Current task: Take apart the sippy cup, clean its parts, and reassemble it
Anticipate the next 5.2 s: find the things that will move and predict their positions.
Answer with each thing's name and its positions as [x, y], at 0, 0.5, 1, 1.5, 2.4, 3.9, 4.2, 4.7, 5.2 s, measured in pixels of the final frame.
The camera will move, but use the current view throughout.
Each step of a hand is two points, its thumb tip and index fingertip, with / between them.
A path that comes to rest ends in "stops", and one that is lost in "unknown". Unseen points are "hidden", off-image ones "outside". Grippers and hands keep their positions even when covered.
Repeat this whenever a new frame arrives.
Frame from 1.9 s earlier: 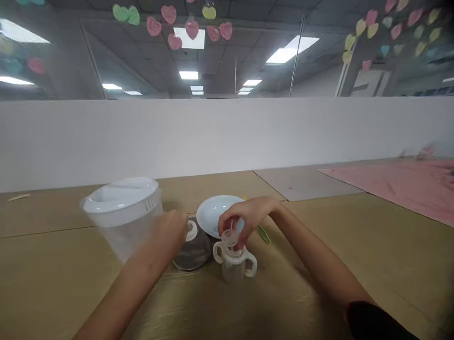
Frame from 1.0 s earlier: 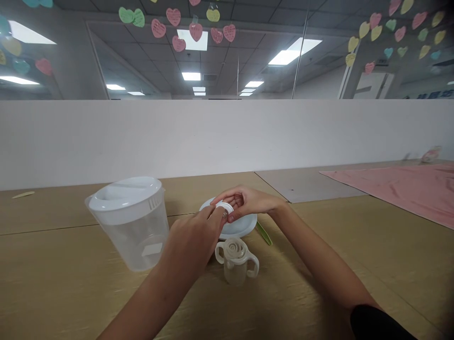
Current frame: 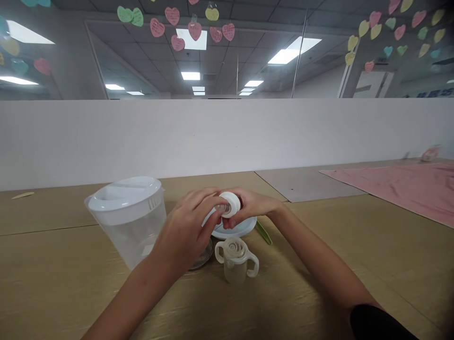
white screw collar ring: [229, 204] [224, 205] [227, 210] [229, 202] [242, 237] [238, 242] stops
clear silicone spout: [223, 207] [218, 209] [223, 213] [225, 206] [242, 230] [238, 234] [237, 237] [237, 235] [236, 232]
left hand: [218, 211]/[227, 204] [221, 216]/[222, 207] [217, 216]/[224, 216] [222, 216]/[226, 201] [243, 266]/[241, 245] [243, 263]/[233, 245] stops
right hand: [230, 230]/[219, 215] [229, 220]/[212, 198] [233, 220]/[213, 203] [233, 211]/[218, 195] [257, 246]/[234, 237] [235, 241]/[235, 233] [227, 238]/[242, 227] [233, 232]/[229, 234] [239, 243]/[232, 233]

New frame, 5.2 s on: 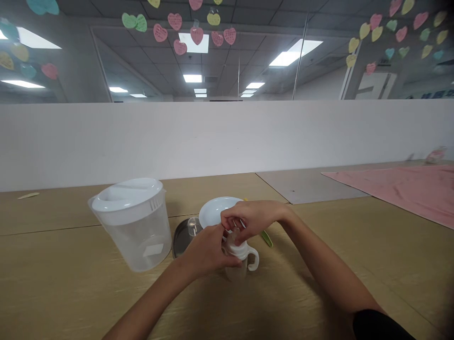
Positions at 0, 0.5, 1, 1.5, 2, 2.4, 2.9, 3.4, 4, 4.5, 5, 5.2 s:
clear sippy cup body with white handles: [238, 262] [238, 261] [238, 262] [237, 262] [238, 262] [237, 262] [238, 267] [238, 270] [240, 266] [240, 274] stops
white screw collar ring: [238, 244] [238, 243] [239, 246] [238, 246] [238, 246] [238, 246] [238, 250] [237, 252] [239, 251] [238, 257] [238, 250] [239, 237]
clear silicone spout: [236, 233] [234, 229] [235, 233] [233, 228] hidden hidden hidden hidden hidden [238, 246] [239, 239] [243, 225]
left hand: [241, 262]/[232, 243] [242, 263]/[231, 246] [241, 261]/[231, 253] [242, 260]/[231, 248] [242, 261]/[232, 248] [243, 262]/[230, 251] [238, 270]/[237, 253] [239, 274]/[236, 256] [243, 269]/[238, 252] [239, 285]/[241, 260] [239, 280]/[241, 258] [241, 279]/[242, 259]
right hand: [239, 244]/[232, 234] [233, 243]/[231, 233] [234, 247]/[231, 234] [232, 248]/[232, 232] [229, 245]/[235, 233] [230, 248]/[235, 233] [231, 253]/[231, 243] [231, 256]/[229, 241] [230, 250]/[242, 245] [243, 265]/[237, 248] [247, 232]/[242, 249] [247, 228]/[238, 227]

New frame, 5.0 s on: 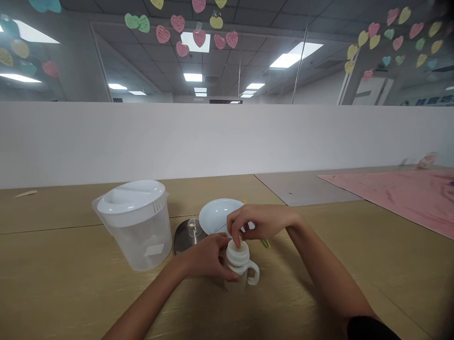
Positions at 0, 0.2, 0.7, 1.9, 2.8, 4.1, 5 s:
white screw collar ring: [238, 251] [239, 239] [238, 210] [234, 191] [220, 210] [218, 209] [227, 229]
clear silicone spout: [238, 241] [242, 228] [242, 201] [239, 186] [224, 200] [226, 199] [238, 227]
clear straw with disc and white weight: hidden [237, 255] [235, 236] [231, 230] hidden hidden hidden
left hand: [238, 279]/[240, 259] [240, 279]/[241, 260] [240, 229]/[242, 228] [221, 229]/[221, 230] [231, 215]/[228, 203] [225, 216]/[223, 200] [218, 226]/[215, 214]
right hand: [246, 235]/[241, 251] [247, 231]/[238, 230] [243, 201]/[238, 197] [238, 182]/[238, 183] [218, 210]/[215, 207] [222, 191]/[216, 202] [232, 221]/[232, 220]

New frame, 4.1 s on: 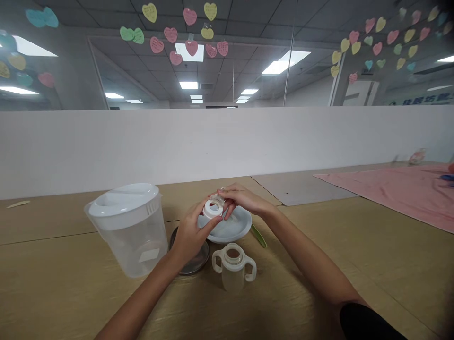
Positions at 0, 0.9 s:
white screw collar ring: [213, 210] [223, 231]
clear silicone spout: [219, 198] [234, 228]
left hand: [219, 215]/[217, 199] [214, 227]/[210, 216]
right hand: [215, 191]/[210, 202] [228, 223]/[228, 221]

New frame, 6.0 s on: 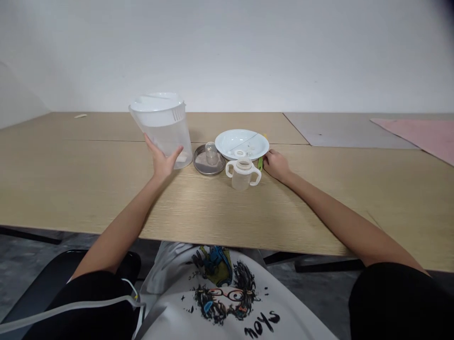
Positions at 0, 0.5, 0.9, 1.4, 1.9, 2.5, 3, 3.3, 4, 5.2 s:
clear straw with disc and white weight: hidden hidden hidden hidden [245, 127] [237, 127] [198, 156] stops
yellow sponge brush with green handle: [261, 161] [261, 161] [261, 161] [273, 140] [262, 134] [260, 139] [269, 132] [268, 133] [264, 135] [261, 137]
right hand: [264, 158]/[263, 158] [266, 157]/[264, 160] [261, 163]/[265, 169] [281, 151]/[272, 156] [271, 150]/[266, 149] [271, 148]/[269, 155] [278, 144]/[273, 152] [276, 144]/[271, 152] [273, 145]/[269, 153] [271, 146]/[267, 154]

